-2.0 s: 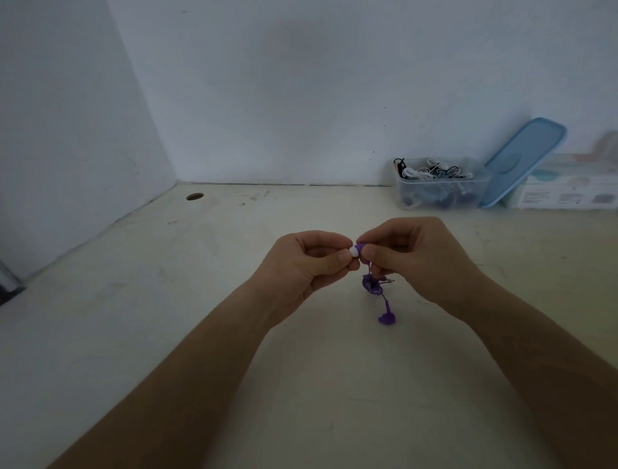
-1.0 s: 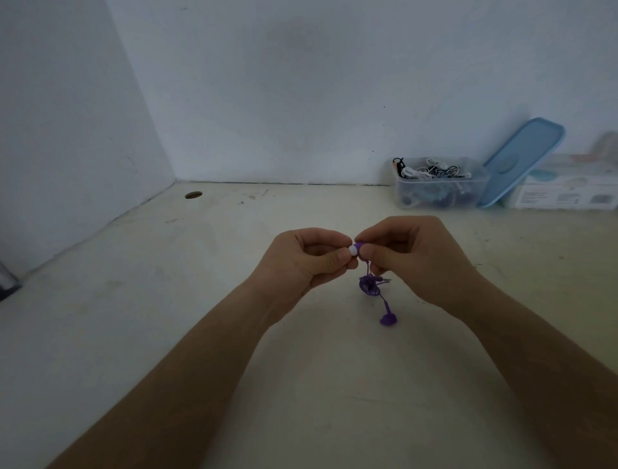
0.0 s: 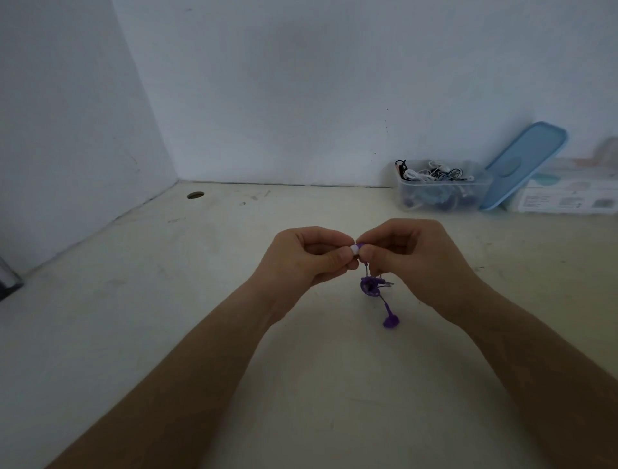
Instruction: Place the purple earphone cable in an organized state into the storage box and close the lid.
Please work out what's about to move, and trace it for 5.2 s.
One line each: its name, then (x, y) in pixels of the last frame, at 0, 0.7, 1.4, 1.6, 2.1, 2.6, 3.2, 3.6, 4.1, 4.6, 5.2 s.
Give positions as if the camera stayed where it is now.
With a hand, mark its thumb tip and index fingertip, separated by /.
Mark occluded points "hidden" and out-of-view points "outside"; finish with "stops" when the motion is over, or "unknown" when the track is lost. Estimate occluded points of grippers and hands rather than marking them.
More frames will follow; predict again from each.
purple earphones: (372, 285) (371, 289) (369, 287) (370, 288) (370, 290) (373, 286) (380, 290) (378, 278) (375, 267) (376, 264) (366, 287)
left hand: (353, 254)/(353, 245) (351, 254)/(348, 248) (350, 248)/(354, 243) (350, 251)/(355, 243) (353, 252)/(356, 248) (354, 248)/(353, 253) (396, 310)/(364, 296) (392, 298)/(368, 284) (385, 283)/(373, 274) (366, 274)/(366, 268) (308, 259)/(308, 256)
right hand: (362, 250)/(359, 246) (363, 255)/(359, 251) (365, 250)/(361, 245) (364, 250)/(361, 245) (365, 254)/(360, 249) (371, 248)/(354, 240) (370, 256)/(372, 249) (377, 259)/(379, 251) (379, 254)/(383, 259) (386, 275)/(382, 258) (357, 255)/(356, 254)

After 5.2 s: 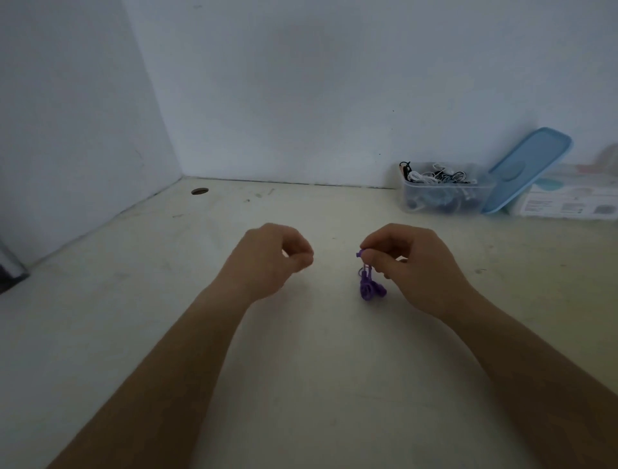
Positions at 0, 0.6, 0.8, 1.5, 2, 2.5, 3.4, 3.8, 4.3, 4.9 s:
left hand: (313, 257)/(313, 254) (337, 263)/(341, 259) (347, 267)/(345, 260) (345, 260)/(349, 252) (344, 258)/(351, 251) (346, 262)/(351, 253) (349, 266)/(354, 256) (348, 264)/(353, 255) (350, 265)/(355, 255) (354, 268)/(358, 260)
right hand: (362, 255)/(361, 253) (363, 267)/(360, 256) (363, 266)/(357, 255) (362, 264)/(361, 255) (363, 263)/(359, 252) (364, 261)/(360, 252) (367, 264)/(360, 255) (366, 263)/(360, 253) (368, 263)/(360, 253) (368, 268)/(362, 258)

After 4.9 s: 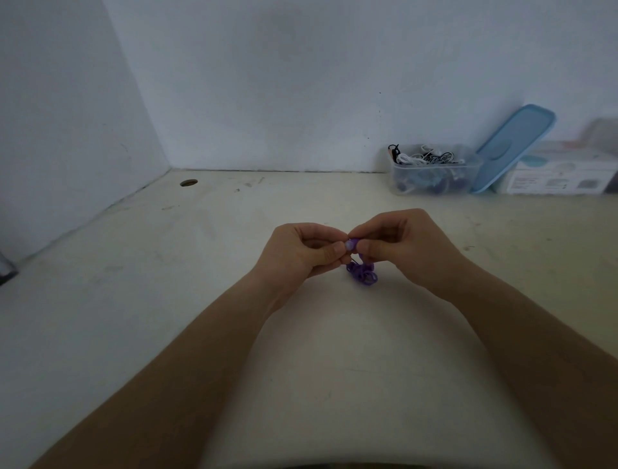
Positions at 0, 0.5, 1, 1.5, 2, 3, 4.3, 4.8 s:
purple earphones: (362, 271) (358, 269) (360, 267) (360, 269) (359, 270) (422, 182) (483, 120) (482, 128)
blue plastic lid: (512, 148) (512, 148) (512, 148) (512, 148) (512, 148) (512, 148) (511, 137) (490, 130)
left hand: (345, 249)/(348, 241) (342, 244)/(346, 238) (343, 241)/(347, 233) (341, 241)/(346, 234) (346, 239)/(347, 233) (387, 215)/(389, 204) (449, 147)/(454, 150) (446, 157)/(430, 156)
right hand: (359, 249)/(352, 239) (356, 244)/(352, 235) (362, 241)/(356, 230) (359, 241)/(354, 231) (358, 239)/(354, 232) (402, 192)/(397, 196) (523, 125)/(544, 105) (488, 143)/(492, 148)

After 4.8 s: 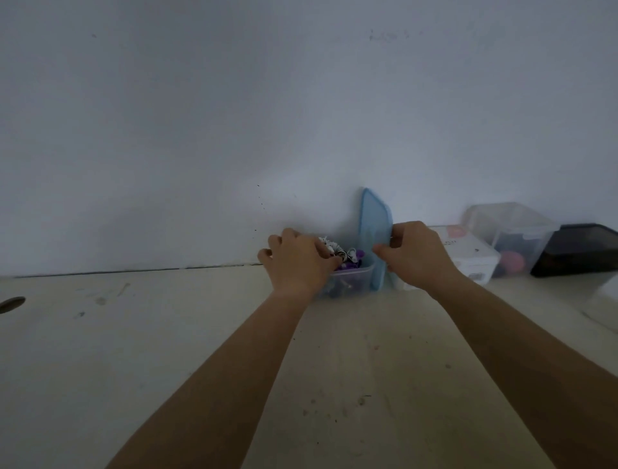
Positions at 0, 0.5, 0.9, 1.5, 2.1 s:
blue plastic lid: (375, 235) (353, 231) (329, 259) (332, 263) (344, 252)
clear storage box of cables: (336, 274) (340, 285) (327, 290) (328, 294) (340, 281)
left hand: (338, 257)/(323, 253) (344, 266)/(306, 232) (273, 252)/(276, 238) (295, 265)/(291, 250) (330, 263)/(311, 263)
right hand: (376, 246)/(382, 248) (351, 248)/(354, 241) (322, 277)/(324, 269) (361, 271)/(350, 262) (353, 284)/(361, 263)

